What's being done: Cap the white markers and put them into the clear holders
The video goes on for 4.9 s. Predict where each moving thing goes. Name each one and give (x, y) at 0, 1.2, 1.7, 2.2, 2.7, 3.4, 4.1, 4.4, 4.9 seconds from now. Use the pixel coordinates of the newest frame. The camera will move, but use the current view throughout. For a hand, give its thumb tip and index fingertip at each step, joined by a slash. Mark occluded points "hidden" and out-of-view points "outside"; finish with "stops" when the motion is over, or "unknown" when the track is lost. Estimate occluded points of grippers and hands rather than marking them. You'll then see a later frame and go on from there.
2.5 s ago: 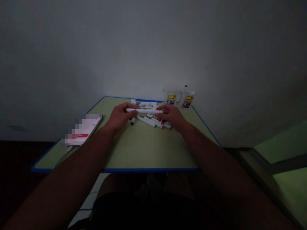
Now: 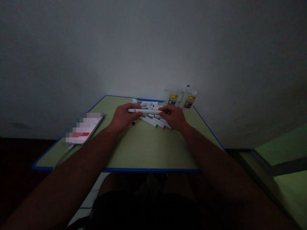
white marker with yellow ends: (146, 111) (145, 107) (147, 111) (146, 110) (143, 110) (147, 109) (152, 114) (151, 110) (151, 109)
left hand: (143, 114)/(141, 109) (140, 110)/(137, 106) (141, 116)/(140, 111) (143, 113)/(139, 107) (143, 110)/(142, 106) (147, 112)/(148, 114) (147, 120)/(148, 115) (143, 116)/(145, 112) (141, 115)/(142, 109)
right hand: (160, 113)/(158, 111) (160, 112)/(160, 108) (155, 115)/(156, 109) (161, 115)/(159, 112) (157, 117)/(155, 115) (157, 112)/(157, 113) (158, 113)/(157, 110) (163, 108)/(164, 105) (164, 105)/(166, 105)

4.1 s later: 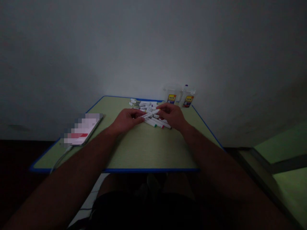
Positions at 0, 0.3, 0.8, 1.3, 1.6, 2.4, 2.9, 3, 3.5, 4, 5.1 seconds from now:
white marker with yellow ends: (151, 114) (150, 110) (150, 108) (151, 107) (152, 107) (152, 106) (167, 98) (169, 95) (202, 81) (196, 89) (186, 95)
left hand: (146, 120)/(147, 115) (142, 116)/(143, 112) (140, 115)/(140, 109) (138, 114)/(140, 110) (138, 114)/(139, 110) (138, 112)/(139, 108) (138, 113)/(139, 110) stops
right hand: (156, 112)/(156, 109) (162, 107)/(162, 105) (163, 105)/(165, 104) (164, 103)/(166, 102) (165, 104)/(167, 102) (166, 103)/(168, 102) (180, 93)/(181, 95) (184, 91)/(186, 92) (219, 77)/(222, 77) (205, 80)/(206, 79) (191, 88)/(190, 86)

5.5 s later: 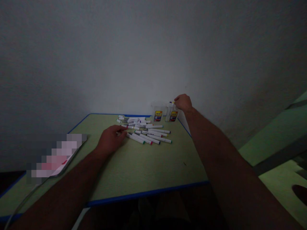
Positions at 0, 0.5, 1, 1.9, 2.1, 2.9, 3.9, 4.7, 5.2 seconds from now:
white marker with green ends: (136, 139) (136, 139) (136, 139) (134, 139) (134, 139) (140, 131) (147, 124) (146, 125) (144, 126)
white marker cap with green tip: hidden hidden hidden hidden hidden hidden (106, 145) (124, 126) (122, 126)
left hand: (125, 132)/(126, 128) (121, 129)/(123, 128) (111, 129)/(114, 127) (113, 129)/(116, 127) (113, 128)/(116, 127) (114, 129)/(117, 127) (139, 136)/(142, 132) (128, 126)/(125, 126) (123, 126)/(122, 124)
right hand: (176, 103)/(175, 101) (162, 106)/(161, 105) (148, 127)/(148, 127) (140, 143)/(139, 141) (140, 144)/(138, 140) (142, 135)/(141, 133) (149, 128)/(149, 127) (149, 129)/(149, 128) (145, 130)/(146, 133)

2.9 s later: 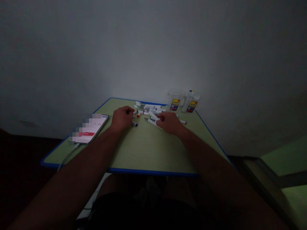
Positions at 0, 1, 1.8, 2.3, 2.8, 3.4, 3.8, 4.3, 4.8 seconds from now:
white marker with green ends: (155, 118) (163, 112) (162, 113) (160, 112) (160, 115) stops
white marker cap with green tip: hidden (124, 126) (141, 111) stops
left hand: (131, 113)/(134, 112) (155, 122)/(157, 119) (144, 112)/(141, 111) (140, 110)/(139, 108) (141, 110)/(141, 107) (142, 112)/(141, 108) (142, 114)/(142, 109) (143, 112)/(140, 107) (143, 111)/(141, 108)
right hand: (157, 121)/(156, 119) (165, 115)/(164, 114) (164, 117)/(164, 116) (161, 117)/(161, 120) (161, 118)/(156, 116) (163, 119)/(160, 117) (161, 115)/(162, 119) (160, 116)/(159, 118) (159, 117)/(159, 117)

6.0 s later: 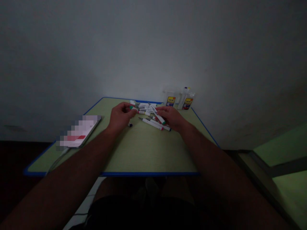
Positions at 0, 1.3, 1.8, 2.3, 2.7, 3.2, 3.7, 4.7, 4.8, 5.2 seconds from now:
white marker with green ends: (157, 115) (156, 116) (155, 120) (154, 120) (153, 120) (150, 118) (147, 111) (147, 114) stops
white marker cap with green tip: (134, 109) (134, 110) (134, 109) (137, 113) (138, 113) (137, 115) (134, 113) stops
left hand: (137, 110)/(134, 107) (138, 110)/(134, 109) (137, 110)/(134, 108) (141, 115)/(139, 112) (142, 115)/(140, 113) (145, 119)/(143, 115) (140, 116)/(138, 112) (143, 116)/(139, 112) stops
right hand: (155, 112)/(153, 111) (154, 115)/(152, 112) (155, 121)/(153, 118) (154, 121)/(152, 121) (153, 120)/(151, 119) (152, 121)/(150, 119) (155, 113)/(156, 109) (156, 119)/(155, 116) stops

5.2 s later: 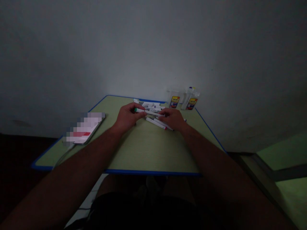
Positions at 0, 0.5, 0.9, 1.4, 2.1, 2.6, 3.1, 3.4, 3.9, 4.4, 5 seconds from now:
white marker with green ends: (151, 112) (150, 111) (149, 110) (148, 111) (149, 112) (150, 112) (150, 111) (151, 109) (152, 110) (155, 109) (165, 108)
white marker cap with green tip: (139, 111) (137, 111) (137, 111) (135, 110) (137, 112) (137, 112) (138, 111) (137, 108) (141, 107) (145, 103) (174, 101)
left hand: (147, 114)/(144, 110) (142, 113)/(141, 110) (143, 114)/(141, 110) (141, 113)/(141, 108) (146, 116)/(144, 111) (143, 114)/(142, 112) (145, 114)/(142, 111) (142, 112)/(138, 107) (145, 111)/(141, 106) (146, 111)/(143, 103) (148, 116)/(147, 110)
right hand: (159, 118)/(158, 115) (159, 113)/(160, 108) (158, 112)/(160, 108) (160, 114)/(161, 111) (159, 115)/(160, 112) (159, 115)/(160, 113) (159, 114)/(160, 111) (162, 112)/(163, 109) (160, 115)/(159, 112) (157, 115)/(159, 113) (161, 107)/(163, 108)

